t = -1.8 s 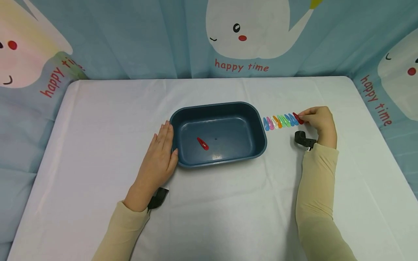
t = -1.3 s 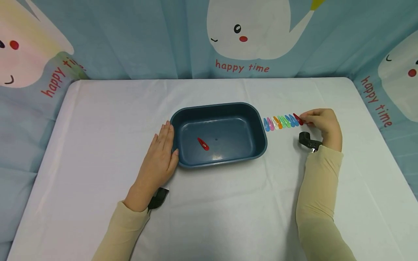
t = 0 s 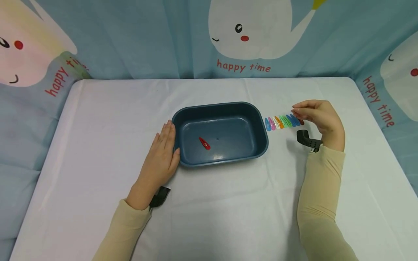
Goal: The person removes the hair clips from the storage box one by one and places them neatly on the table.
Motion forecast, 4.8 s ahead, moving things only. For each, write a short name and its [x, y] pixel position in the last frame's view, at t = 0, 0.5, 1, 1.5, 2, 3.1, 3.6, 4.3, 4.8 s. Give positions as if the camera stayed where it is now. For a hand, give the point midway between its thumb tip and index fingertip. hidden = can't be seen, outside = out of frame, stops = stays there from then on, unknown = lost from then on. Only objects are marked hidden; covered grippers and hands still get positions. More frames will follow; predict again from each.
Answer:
right hand: [292, 108] [286, 104] [275, 106] [263, 110] [252, 115] [218, 125] [205, 132] [200, 138] [200, 141]

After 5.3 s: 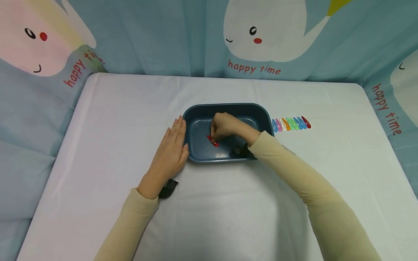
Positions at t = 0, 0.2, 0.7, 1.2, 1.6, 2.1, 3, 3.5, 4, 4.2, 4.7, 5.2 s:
red snap hair clip: [213, 141] [214, 141] [213, 138] [212, 135] [212, 132] [215, 128] [231, 125] [237, 125] [247, 122] [251, 121] [263, 120] [270, 119]
right hand: [209, 140] [209, 140] [209, 137] [207, 133] [208, 130] [212, 126] [228, 124] [234, 125] [243, 121] [247, 120] [258, 119] [266, 118]

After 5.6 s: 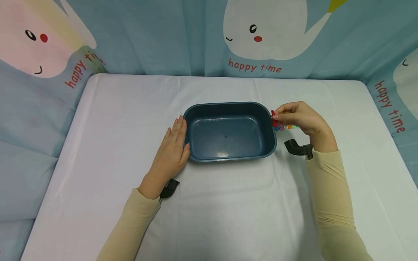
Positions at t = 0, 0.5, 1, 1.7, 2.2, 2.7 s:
red snap hair clip: [274, 118] [285, 116] [296, 115] [305, 115] [311, 117] hidden
right hand: [271, 118] [282, 114] [295, 113] [305, 114] [310, 114] unknown

